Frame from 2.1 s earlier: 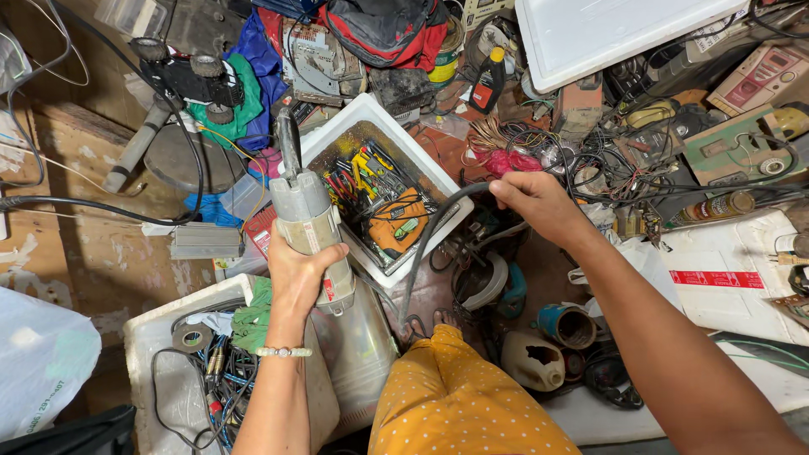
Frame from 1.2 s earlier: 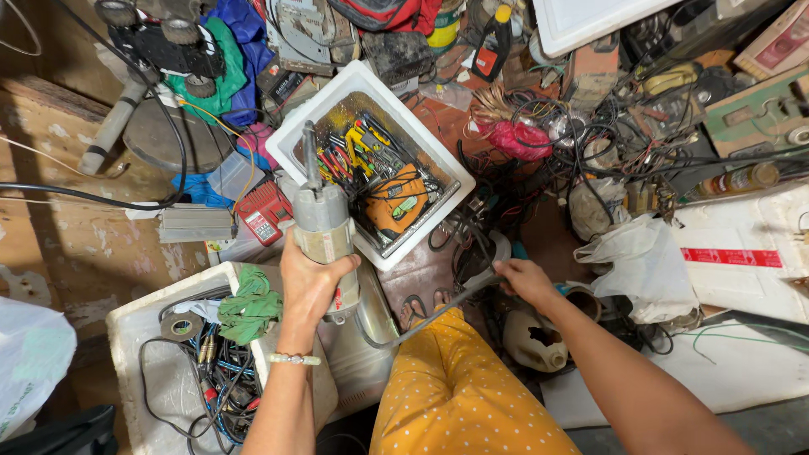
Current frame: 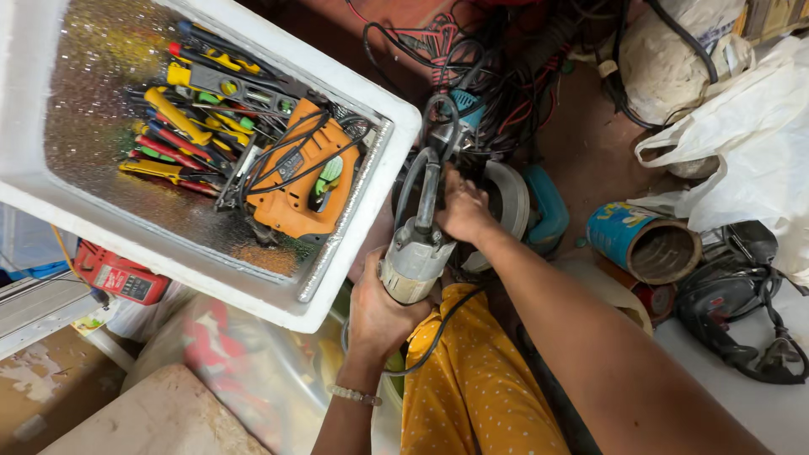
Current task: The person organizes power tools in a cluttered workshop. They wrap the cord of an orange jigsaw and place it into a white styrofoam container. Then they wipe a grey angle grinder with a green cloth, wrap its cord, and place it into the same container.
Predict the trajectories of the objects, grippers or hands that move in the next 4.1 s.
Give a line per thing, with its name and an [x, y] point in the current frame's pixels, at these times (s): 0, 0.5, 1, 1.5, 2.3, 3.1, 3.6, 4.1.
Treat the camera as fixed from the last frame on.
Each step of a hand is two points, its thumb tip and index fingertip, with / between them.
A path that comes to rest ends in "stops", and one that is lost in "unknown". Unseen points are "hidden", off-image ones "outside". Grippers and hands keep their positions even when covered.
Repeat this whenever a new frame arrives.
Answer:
grey angle grinder with cord: [412, 268] [426, 264] [424, 246] [408, 260] [387, 265] [416, 241] [428, 222] [412, 289]
teal and silver trim router: [455, 130] [455, 130] [455, 130] [437, 149] [570, 166] [608, 59] [531, 84] [538, 99]
left hand: [429, 296]/[394, 249] [440, 295]/[410, 252] [433, 282]/[402, 243] [420, 288]/[390, 248] [405, 290]/[374, 259] [425, 273]/[395, 231] [437, 255]/[407, 206] [432, 329]/[390, 264]
right hand: [434, 217]/[452, 164] [429, 300]/[419, 279] [450, 187]/[459, 178] [434, 158]/[455, 149] [568, 155]/[559, 146] [588, 41]/[593, 38] [535, 93]/[549, 99] [481, 194]/[467, 188]

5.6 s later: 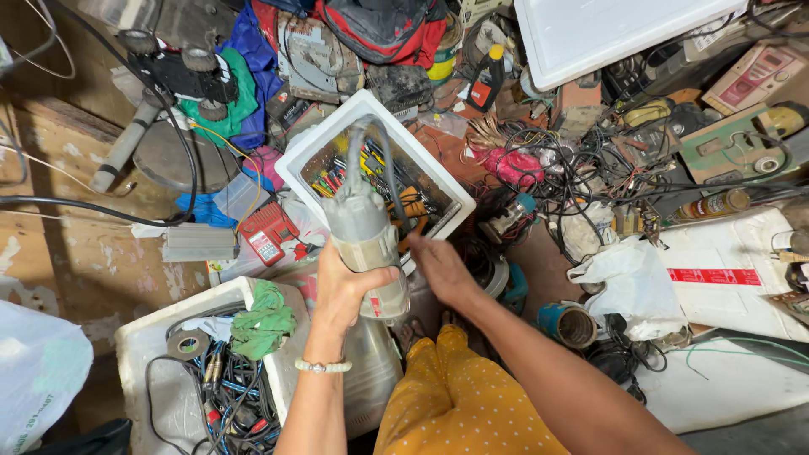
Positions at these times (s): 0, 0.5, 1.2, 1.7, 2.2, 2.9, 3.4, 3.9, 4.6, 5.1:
grey angle grinder with cord: [368, 249] [360, 285] [347, 284] [349, 264] [308, 214] [127, 272] [146, 287] [141, 289] [196, 335] [150, 279]
left hand: [395, 275]/[378, 233] [382, 308]/[371, 255] [376, 312]/[359, 259] [379, 285]/[361, 235] [329, 221]/[309, 168] [144, 303]/[129, 204] [124, 296]/[116, 214] [134, 294]/[92, 231] [198, 340]/[185, 265] [197, 319]/[153, 216]
right hand: [414, 240]/[422, 269] [423, 279]/[443, 317] [440, 270]/[445, 280] [457, 353]/[467, 379] [500, 298]/[515, 304] [463, 322]/[480, 320] [392, 352]/[397, 353] [396, 372]/[427, 358] [407, 408]/[415, 351] [270, 410]/[250, 232]

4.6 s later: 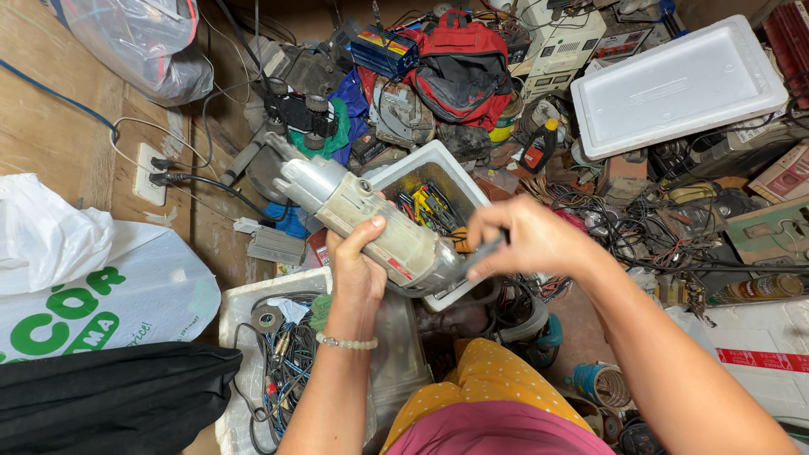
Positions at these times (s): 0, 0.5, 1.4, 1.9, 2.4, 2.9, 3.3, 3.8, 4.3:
grey angle grinder with cord: [370, 225] [379, 181] [533, 196] [616, 136] [595, 148] [548, 207] [569, 154] [585, 162] [555, 196]
left hand: [378, 222]/[369, 192] [409, 190]/[385, 155] [426, 181]/[410, 144] [470, 228]/[476, 236] [463, 276]/[453, 274] [491, 206]/[482, 202] [500, 271]/[499, 285] [511, 313]/[494, 319] [506, 237]/[488, 221]
right hand: [475, 282]/[481, 255] [406, 264]/[416, 173] [515, 226]/[506, 176] [611, 149]/[581, 103] [576, 146]/[576, 129] [574, 192]/[525, 171] [609, 132]/[572, 114] [560, 156]/[598, 133] [541, 200]/[542, 170]

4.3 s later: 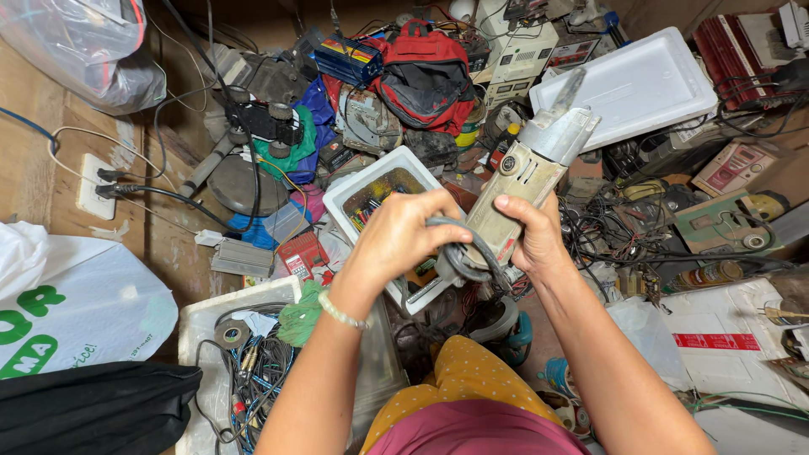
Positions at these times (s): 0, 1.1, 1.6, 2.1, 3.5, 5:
grey angle grinder with cord: [516, 196] [548, 169] [510, 181] [488, 222] [536, 208] [536, 208]
left hand: [469, 238]/[451, 223] [505, 300]/[486, 299] [506, 275]/[483, 249] [469, 211]/[443, 226] [509, 257]/[469, 244] [496, 269]/[506, 262]
right hand: [502, 200]/[502, 172] [529, 156]/[571, 141] [480, 189]/[504, 152] [484, 210]/[474, 194] [521, 212]/[524, 177] [572, 195]/[548, 174]

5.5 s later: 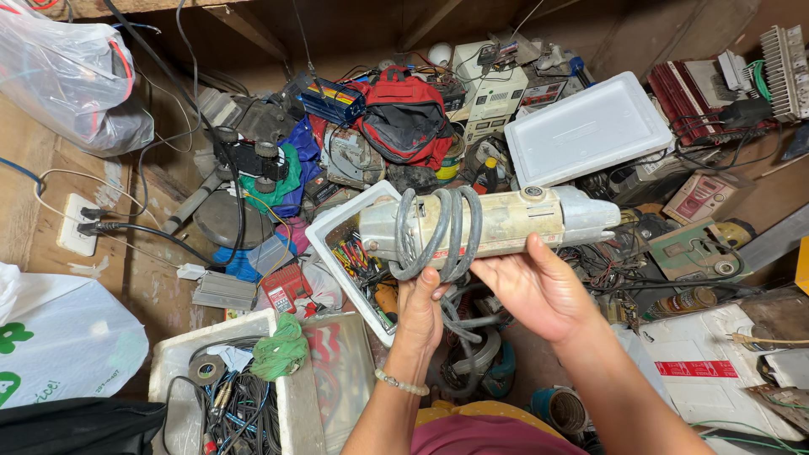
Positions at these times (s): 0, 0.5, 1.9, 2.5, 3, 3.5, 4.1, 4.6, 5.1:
grey angle grinder with cord: [490, 225] [454, 235] [538, 156] [484, 189] [506, 193] [504, 205] [479, 274] [458, 318] [455, 355]
left hand: [427, 272]/[433, 248] [395, 271]/[394, 245] [361, 356]/[360, 350] [491, 277]/[477, 244] [446, 175]/[463, 167] [439, 298]/[421, 305] [446, 294]/[430, 273] [492, 237]/[469, 239] [441, 278]/[436, 297]
right hand: [539, 238]/[492, 213] [479, 276]/[469, 206] [521, 214]/[531, 181] [497, 255]/[508, 199] [529, 269]/[529, 220] [508, 244]/[518, 217] [498, 306]/[499, 259] [495, 339]/[472, 286] [488, 389]/[459, 296]

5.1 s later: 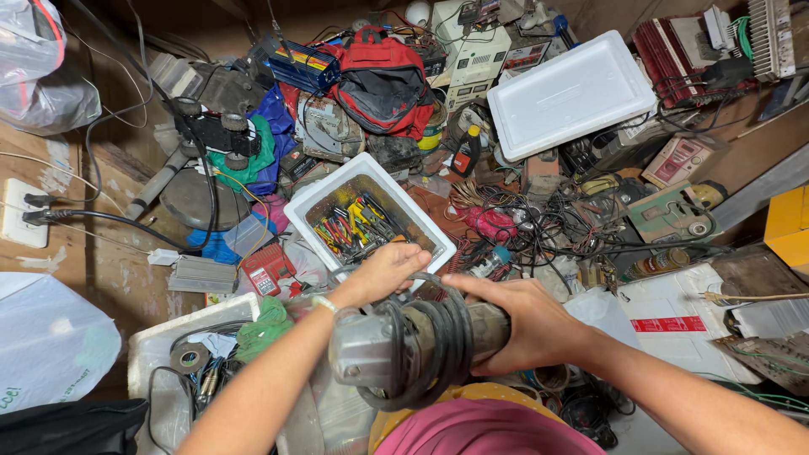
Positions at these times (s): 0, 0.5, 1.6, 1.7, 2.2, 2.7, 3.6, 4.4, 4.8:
grey angle grinder with cord: [442, 339] [452, 237] [465, 233] [467, 229] [494, 201] [488, 201] [503, 208] [497, 221] [486, 226]
left hand: [428, 257]/[424, 276] [417, 320]/[416, 299] [375, 283]/[362, 282] [394, 295]/[385, 293] [404, 268]/[410, 250] [433, 258]/[420, 252] [280, 224]/[274, 229] [399, 277]/[399, 280] [405, 281]/[394, 289]
right hand: [477, 372]/[447, 277] [464, 288]/[476, 242] [470, 278]/[474, 239] [475, 272]/[480, 238] [498, 239]/[491, 216] [495, 243]/[494, 214] [497, 229]/[497, 222] [496, 250]/[500, 226] [487, 250]/[492, 235]

